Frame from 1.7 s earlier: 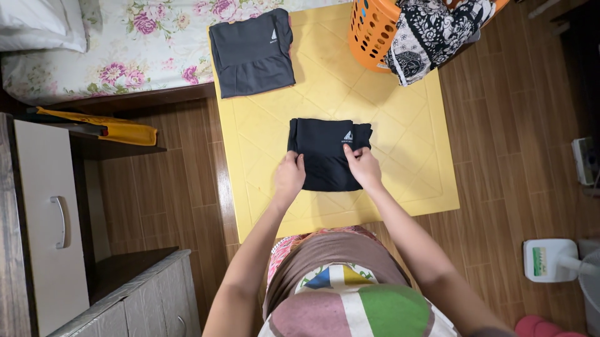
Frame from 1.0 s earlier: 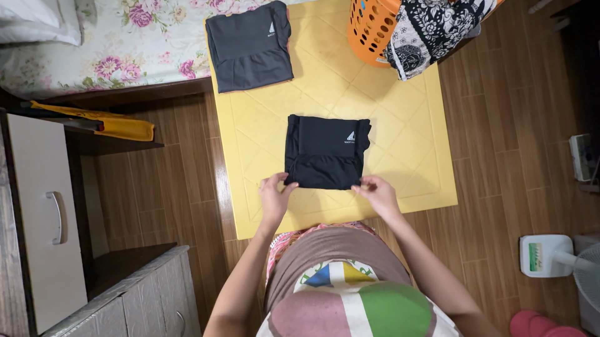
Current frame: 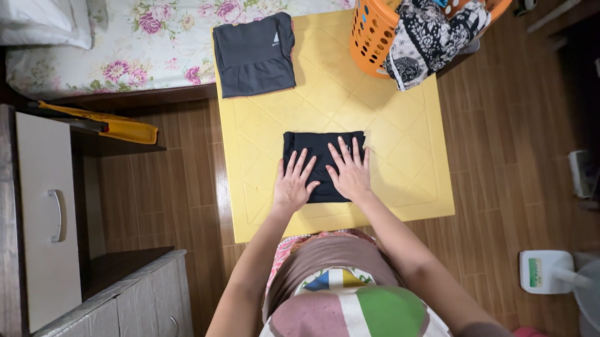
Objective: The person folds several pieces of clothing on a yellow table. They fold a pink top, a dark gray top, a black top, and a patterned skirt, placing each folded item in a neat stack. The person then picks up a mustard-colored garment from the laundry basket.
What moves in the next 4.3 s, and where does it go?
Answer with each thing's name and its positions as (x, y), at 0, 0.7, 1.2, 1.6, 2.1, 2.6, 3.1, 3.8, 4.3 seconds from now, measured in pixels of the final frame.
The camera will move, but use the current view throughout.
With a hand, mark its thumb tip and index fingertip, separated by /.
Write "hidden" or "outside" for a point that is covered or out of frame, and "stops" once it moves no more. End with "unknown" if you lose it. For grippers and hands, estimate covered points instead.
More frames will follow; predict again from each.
black top with white logo: (323, 167) (325, 173) (293, 126) (242, 44) (242, 49) (248, 52) stops
left hand: (320, 182)/(314, 155) (303, 167)/(288, 169) (266, 122)/(259, 120) (208, 38)/(203, 40) (209, 43)/(201, 45) (211, 35)/(189, 16) (232, 48)/(223, 22) (242, 73)/(226, 48) (270, 154)/(259, 142)
right hand: (328, 167)/(330, 144) (345, 168)/(361, 168) (314, 113)/(327, 103) (262, 27)/(278, 19) (258, 34)/(270, 16) (250, 31)/(252, 8) (235, 44)/(236, 14) (254, 73)/(257, 47) (322, 55)/(320, 31)

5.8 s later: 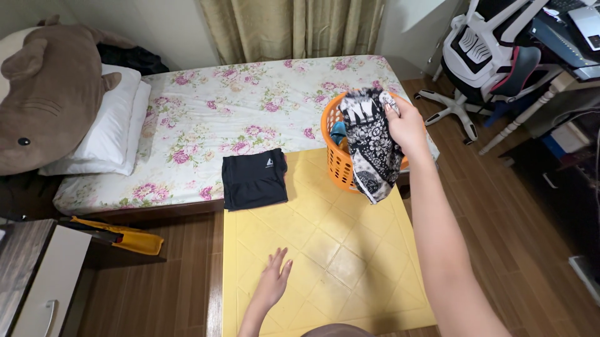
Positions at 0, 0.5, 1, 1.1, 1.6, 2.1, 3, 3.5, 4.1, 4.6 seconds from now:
black-and-white elephant-patterned skirt: (371, 142) (308, 240) (317, 254) (319, 257) (334, 251) (319, 256) (309, 261) (310, 260) (317, 253) (320, 231)
left hand: (290, 262)/(284, 249) (278, 223)/(304, 220) (329, 269)/(308, 222) (327, 280)/(310, 223) (324, 275)/(314, 255) (289, 235)/(280, 220) (299, 244)/(302, 245) (319, 268)/(314, 252) (250, 275)/(241, 272) (233, 261)/(221, 246)
right hand: (385, 108)/(383, 101) (336, 245)/(327, 228) (326, 247)/(321, 234) (332, 246)/(325, 234) (361, 223)/(357, 212) (357, 213)/(363, 198) (318, 271)/(325, 258) (324, 258)/(323, 258) (377, 254)/(390, 238) (385, 221)/(407, 198)

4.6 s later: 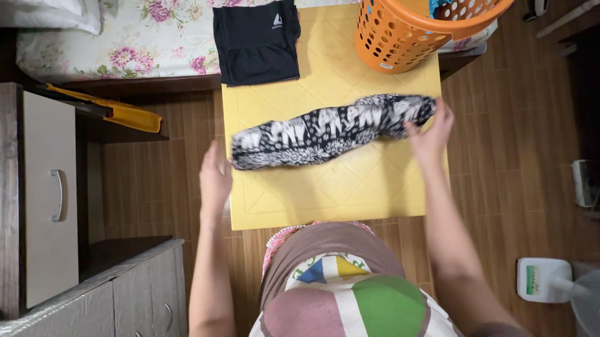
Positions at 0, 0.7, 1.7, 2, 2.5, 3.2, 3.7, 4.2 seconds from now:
black-and-white elephant-patterned skirt: (330, 131) (346, 138) (339, 150) (322, 163) (328, 170) (329, 110) (325, 113) (323, 109)
left hand: (231, 159)/(217, 142) (293, 156)/(294, 153) (289, 128)/(294, 122) (268, 153)/(272, 148) (328, 147)/(333, 129) (295, 70)/(266, 42) (276, 162)/(267, 146) (265, 163)/(259, 148)
right hand: (407, 123)/(442, 96) (331, 186)/(349, 173) (373, 195)/(364, 180) (378, 150)/(382, 147) (386, 119)/(383, 110) (383, 78)/(410, 39) (355, 162)/(353, 141) (395, 140)/(393, 130)

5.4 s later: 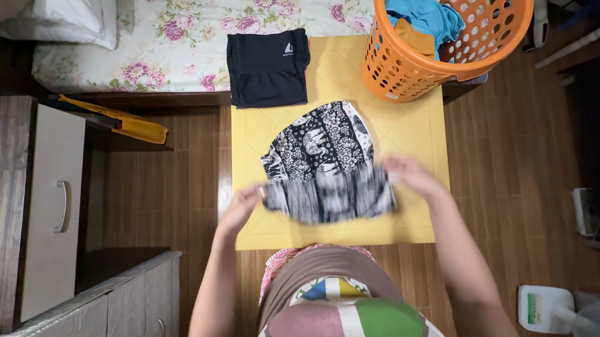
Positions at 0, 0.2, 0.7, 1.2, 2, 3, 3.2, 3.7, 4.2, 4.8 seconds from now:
black-and-white elephant-patterned skirt: (325, 167) (325, 153) (323, 159) (321, 161) (308, 164) (308, 162) (310, 162) (298, 154) (311, 153) (310, 155)
left hand: (265, 191)/(273, 183) (261, 160)/(267, 158) (282, 172)/(275, 178) (278, 187)/(268, 176) (284, 200)/(279, 192) (257, 166)/(250, 168) (257, 175)/(248, 169) (258, 169)/(252, 171) (286, 215)/(279, 214) (268, 203)/(260, 206)
right hand: (385, 164)/(380, 162) (373, 126)/(374, 126) (364, 191)/(381, 186) (394, 177)/(404, 160) (335, 134)/(323, 127) (328, 103)/(320, 100) (324, 109)/(325, 104) (323, 115)/(317, 96) (385, 173)/(386, 170) (361, 178)/(364, 164)

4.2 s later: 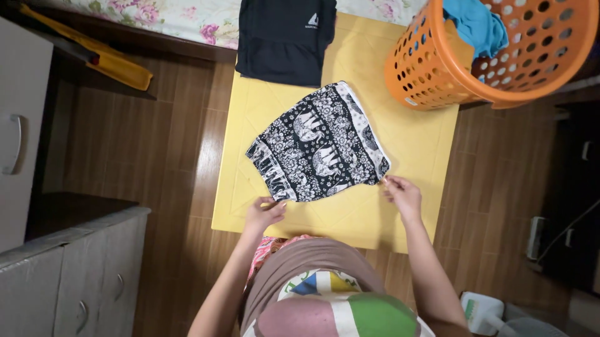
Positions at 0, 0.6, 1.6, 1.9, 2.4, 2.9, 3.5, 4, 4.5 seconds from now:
black-and-white elephant-patterned skirt: (319, 145) (320, 150) (329, 152) (334, 153) (337, 157) (327, 191) (329, 174) (324, 182) (321, 183)
left hand: (281, 204)/(274, 202) (266, 189)/(256, 190) (270, 171)/(262, 148) (273, 171)/(277, 155) (274, 190)/(284, 182) (299, 235)/(297, 219) (302, 167)/(291, 166) (289, 176)/(283, 170) (275, 190)/(271, 188)
right hand: (388, 182)/(388, 178) (366, 184)/(374, 171) (296, 212)/(297, 199) (298, 208)/(295, 200) (319, 217)/(317, 207) (350, 243)/(343, 231) (359, 175)/(363, 173) (358, 171)/(364, 165) (364, 190)/(372, 183)

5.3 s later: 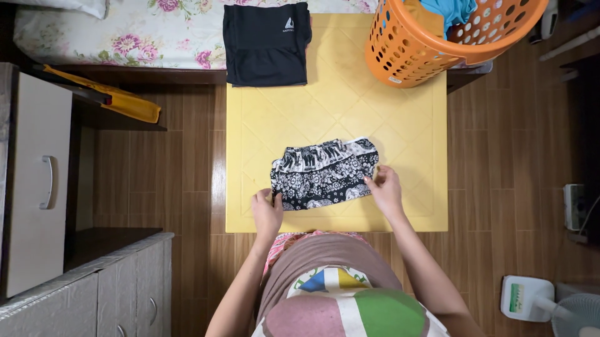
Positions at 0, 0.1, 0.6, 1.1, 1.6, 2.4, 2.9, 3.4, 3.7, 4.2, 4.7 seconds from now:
black-and-white elephant-patterned skirt: (323, 175) (323, 176) (323, 175) (311, 163) (279, 124) (273, 119) stops
mustard-colored garment: (425, 19) (425, 19) (425, 19) (425, 19) (425, 19) (425, 19) (425, 19) (425, 19) (417, 22) (434, 22) outside
left hand: (279, 194)/(268, 190) (279, 191)/(267, 188) (287, 178)/(279, 184) (267, 159)/(264, 162) (232, 116)/(224, 112) (269, 121)/(263, 96) (270, 124)/(261, 99) (318, 162)/(312, 142) (325, 164)/(320, 148) (321, 166)/(319, 153) (347, 160)/(346, 149)
right hand: (366, 178)/(381, 169) (363, 173)/(378, 169) (353, 169)/(366, 166) (345, 153)/(352, 147) (314, 117)/(323, 114) (280, 120)/(286, 95) (283, 123)/(285, 100) (423, 26)/(425, 3) (419, 31)/(401, 4) outside outside

